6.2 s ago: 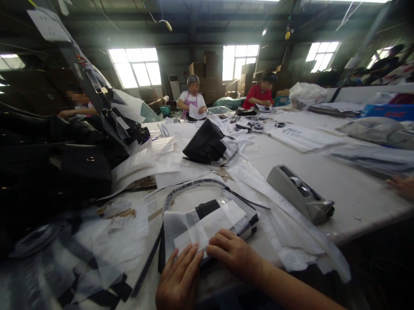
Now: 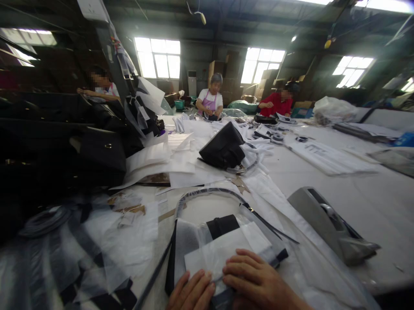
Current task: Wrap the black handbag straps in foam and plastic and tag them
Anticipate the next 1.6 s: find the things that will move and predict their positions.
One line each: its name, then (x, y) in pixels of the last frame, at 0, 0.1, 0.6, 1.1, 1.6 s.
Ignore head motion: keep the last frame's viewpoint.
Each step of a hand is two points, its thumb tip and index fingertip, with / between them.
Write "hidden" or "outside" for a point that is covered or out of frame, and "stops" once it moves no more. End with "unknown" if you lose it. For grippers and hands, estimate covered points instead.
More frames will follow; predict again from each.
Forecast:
black handbag wrapped in white foam: (223, 253) (223, 254) (224, 261) (225, 264) (226, 265)
right hand: outside/(225, 284) (232, 300)/(225, 284) (236, 303)/(223, 296) (229, 307)/(226, 309) outside/(219, 297)

